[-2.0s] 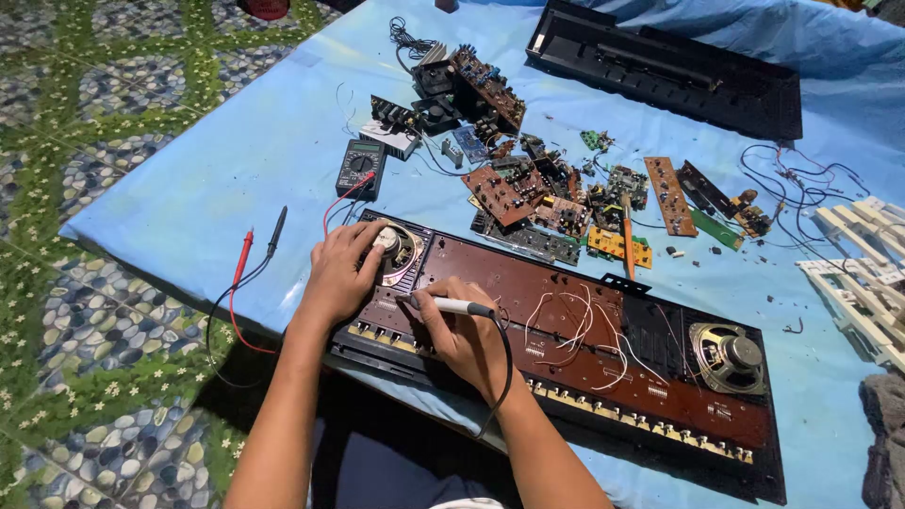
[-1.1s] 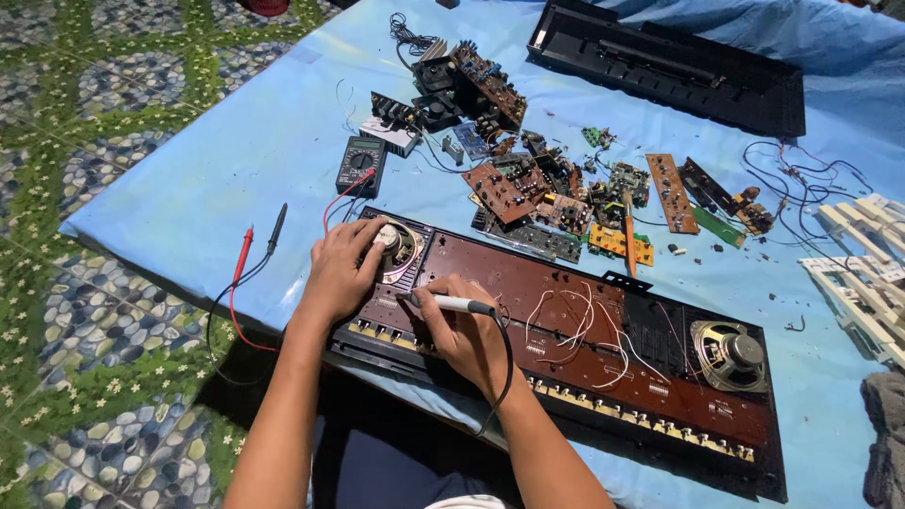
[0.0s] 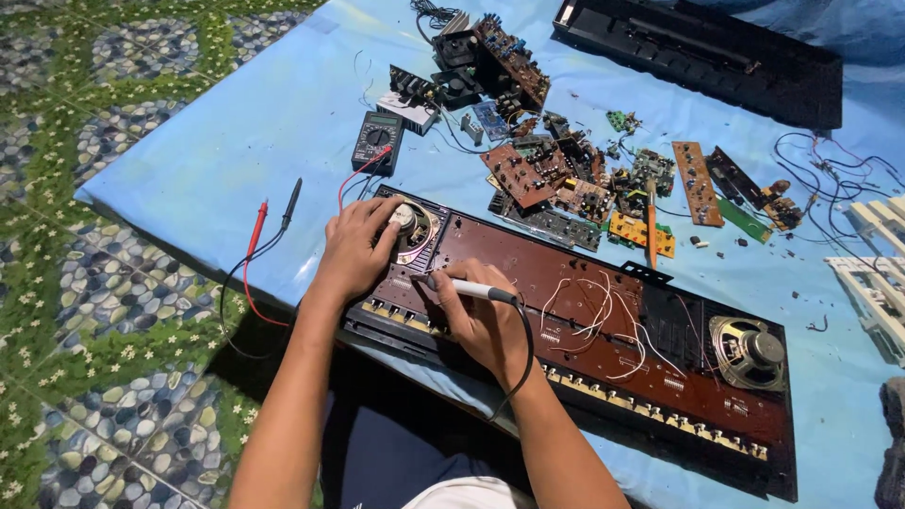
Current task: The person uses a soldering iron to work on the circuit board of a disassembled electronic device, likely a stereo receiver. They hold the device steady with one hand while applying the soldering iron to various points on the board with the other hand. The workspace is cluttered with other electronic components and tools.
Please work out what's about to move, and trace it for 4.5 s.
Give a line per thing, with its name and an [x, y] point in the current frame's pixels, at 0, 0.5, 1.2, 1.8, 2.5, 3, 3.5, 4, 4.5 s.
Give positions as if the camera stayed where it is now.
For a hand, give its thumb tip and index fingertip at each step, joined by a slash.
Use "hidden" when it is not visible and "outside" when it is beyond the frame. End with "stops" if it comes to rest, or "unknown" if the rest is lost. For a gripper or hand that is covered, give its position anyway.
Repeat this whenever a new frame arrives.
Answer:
white and grey soldering iron: [468, 288] [517, 278] [503, 267] [498, 266] [501, 267] [495, 272] [465, 296] [436, 301] [449, 298]
left hand: [398, 223]/[404, 198] [397, 224]/[403, 199] [399, 226]/[405, 200] [399, 226]/[406, 201] [394, 229]/[397, 203] [395, 282]/[398, 267] [472, 306]/[477, 284] [471, 298]/[460, 293] [491, 297]/[477, 297]
right hand: [435, 275]/[443, 281] [484, 255]/[484, 266] [474, 251]/[480, 270] [470, 252]/[478, 262] [467, 257]/[474, 262] [460, 264]/[469, 267] [452, 301]/[455, 280] [471, 267]/[471, 251] [453, 269]/[451, 261]

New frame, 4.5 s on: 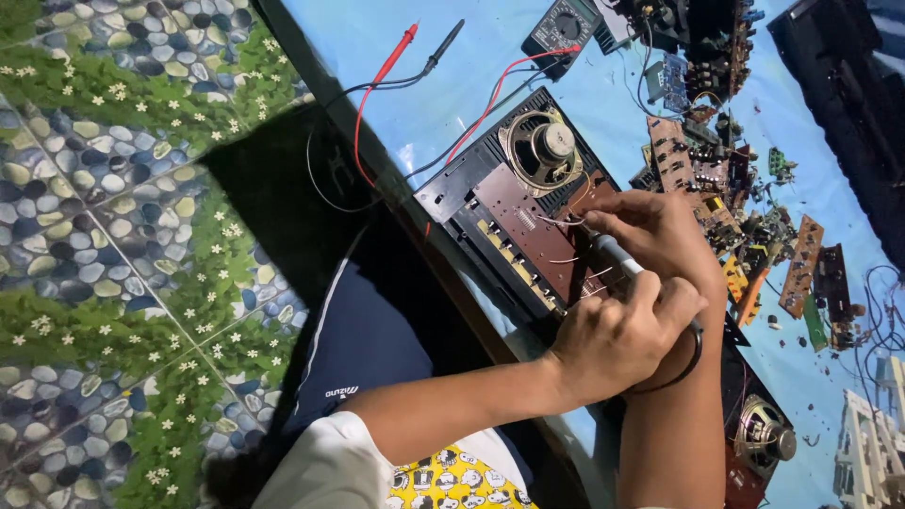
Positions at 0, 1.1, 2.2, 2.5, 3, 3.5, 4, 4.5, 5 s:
left hand: [696, 300]/[667, 286] [660, 297]/[668, 283] [658, 297]/[663, 291] [654, 296]/[662, 290] [650, 295]/[659, 289] [646, 293]/[655, 290] [648, 293]/[655, 289] stops
right hand: [591, 222]/[589, 211] [569, 233]/[571, 225] [588, 214]/[579, 209] [584, 216]/[575, 205] [585, 219]/[582, 207] [580, 216]/[573, 205] [589, 218]/[576, 209] [598, 230]/[568, 213] [590, 231]/[568, 202]

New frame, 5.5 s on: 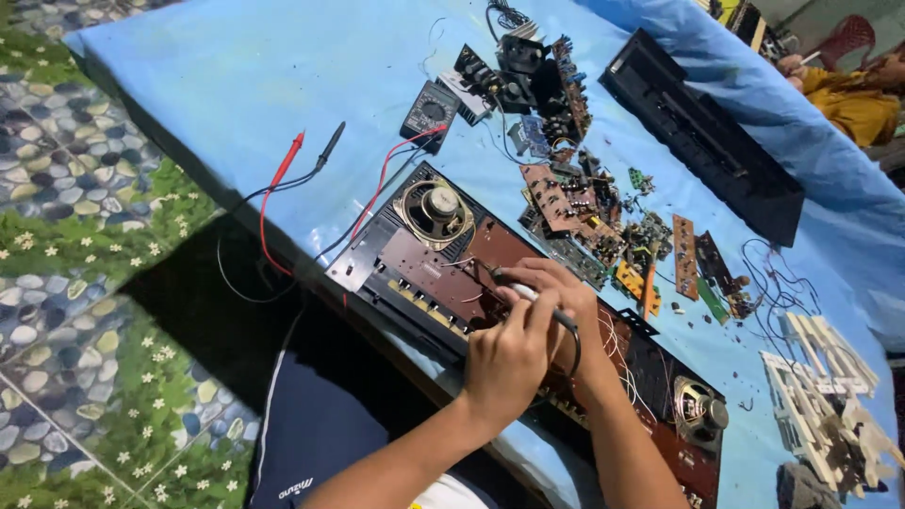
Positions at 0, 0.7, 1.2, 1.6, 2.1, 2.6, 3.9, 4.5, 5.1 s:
white and grey soldering iron: [525, 293] [547, 290] [552, 294] [548, 298] [549, 298] [546, 296] [557, 295] [549, 374] [544, 372]
left hand: [557, 315]/[548, 289] [470, 277]/[468, 242] [473, 279]/[462, 253] [466, 281]/[460, 254] [451, 277]/[442, 236] [411, 237]/[411, 213] [409, 238]/[415, 211] [414, 247]/[416, 218] [414, 245]/[417, 219]
right hand: [503, 298]/[505, 272] [522, 277]/[530, 268] [530, 280]/[535, 272] [522, 283]/[528, 273] [525, 282]/[530, 274] [521, 276]/[528, 268] [534, 275]/[541, 266] [526, 360]/[536, 346] [517, 356]/[530, 344]

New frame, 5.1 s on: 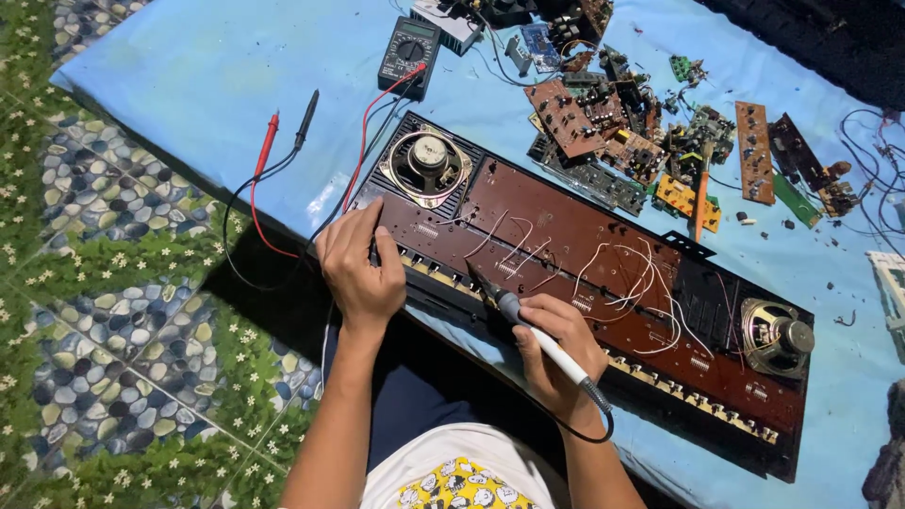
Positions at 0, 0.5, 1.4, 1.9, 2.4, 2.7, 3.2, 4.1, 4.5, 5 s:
white and grey soldering iron: [544, 339] [542, 343] [534, 345] [515, 328] [529, 340] [540, 348] [544, 345] [541, 351] stops
left hand: [383, 231]/[381, 202] [383, 236]/[381, 204] [390, 245]/[389, 208] [387, 250]/[391, 213] [388, 253]/[395, 216] [395, 249]/[399, 214] stops
right hand: [513, 326]/[526, 311] [510, 328]/[523, 312] [509, 332]/[518, 316] [493, 318]/[501, 311] unknown

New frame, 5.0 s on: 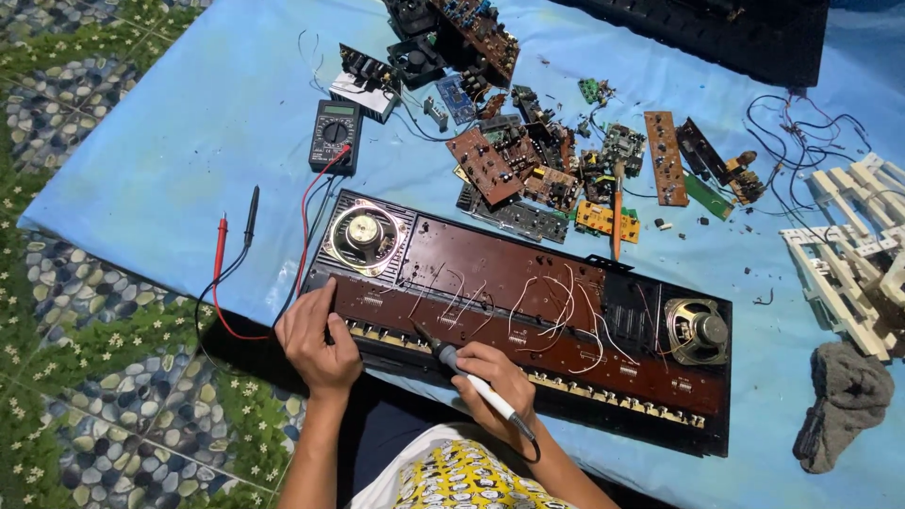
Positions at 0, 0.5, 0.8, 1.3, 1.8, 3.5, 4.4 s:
white and grey soldering iron: [478, 383] [481, 386] [508, 382] [505, 323] [502, 317] [506, 317] [489, 326]
left hand: [337, 316]/[334, 282] [335, 318]/[333, 284] [338, 319]/[334, 285] [336, 317]/[339, 282] [338, 318]/[340, 284] [352, 322]/[350, 294] [350, 337]/[354, 310]
right hand: [453, 378]/[460, 361] [455, 382]/[463, 366] [485, 373]/[492, 358] [485, 308]/[489, 302] [478, 303]/[482, 296] [486, 307]/[490, 301] [469, 323]/[476, 310]

